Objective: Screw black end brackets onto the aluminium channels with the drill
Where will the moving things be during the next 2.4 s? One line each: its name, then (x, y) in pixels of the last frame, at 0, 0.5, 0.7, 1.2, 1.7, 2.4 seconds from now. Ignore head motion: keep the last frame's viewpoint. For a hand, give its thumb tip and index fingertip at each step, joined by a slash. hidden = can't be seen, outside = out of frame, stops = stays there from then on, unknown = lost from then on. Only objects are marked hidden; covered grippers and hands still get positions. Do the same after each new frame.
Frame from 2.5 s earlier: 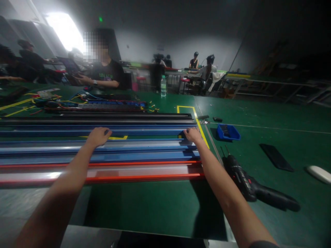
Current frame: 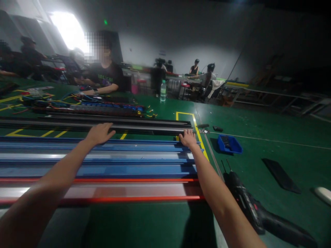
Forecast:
black channel with silver interior: (102, 127) (103, 127) (102, 128) (102, 132) (104, 135) (105, 138)
left hand: (115, 131)/(112, 125) (117, 132)/(116, 129) (117, 132)/(116, 131) (116, 132)/(114, 133) (116, 133)/(110, 138) (116, 134)/(108, 139)
right hand: (180, 134)/(185, 130) (180, 135)/(186, 131) (181, 135)/(186, 131) (181, 136)/(188, 133) (179, 139)/(188, 136) (180, 143)/(184, 143)

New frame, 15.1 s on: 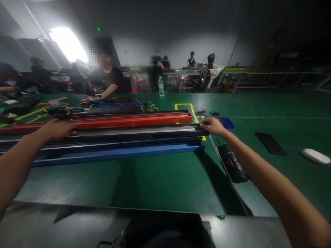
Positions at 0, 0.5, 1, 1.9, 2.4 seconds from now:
black channel with silver interior: (96, 135) (93, 145) (94, 154) (98, 167) (102, 169)
left hand: (80, 130)/(74, 129) (66, 141)/(68, 139) (62, 152)/(65, 149) (70, 167)/(76, 164) (79, 154)/(76, 156)
right hand: (200, 125)/(201, 127) (201, 132)/(201, 133) (200, 139)/(199, 139) (202, 151)/(201, 153) (200, 143)/(199, 141)

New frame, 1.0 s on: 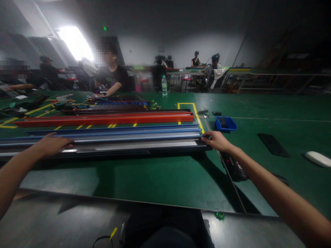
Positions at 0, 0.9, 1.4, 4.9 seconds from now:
dark blue aluminium channel: (107, 132) (107, 132) (107, 132) (113, 128)
black channel with silver interior: (98, 148) (101, 161) (106, 159) (106, 159)
left hand: (69, 146)/(71, 143) (75, 160)/(81, 158) (84, 148)/(82, 149) (121, 128)/(119, 125)
right hand: (202, 138)/(200, 138) (203, 150)/(202, 151) (201, 142)/(200, 140) unknown

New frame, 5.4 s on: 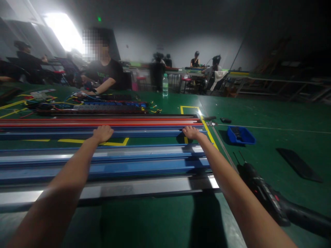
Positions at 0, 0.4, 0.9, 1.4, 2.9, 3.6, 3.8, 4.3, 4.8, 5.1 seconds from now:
blue channel with silver interior: (99, 154) (99, 154) (99, 154) (87, 154) (94, 144) (96, 143) (96, 143) (96, 143) (99, 142) (99, 141)
left hand: (114, 131)/(112, 132) (114, 130)/(111, 131) (115, 139)/(114, 136) (111, 144)/(115, 136) (114, 137)/(115, 129) (115, 135)/(118, 134) stops

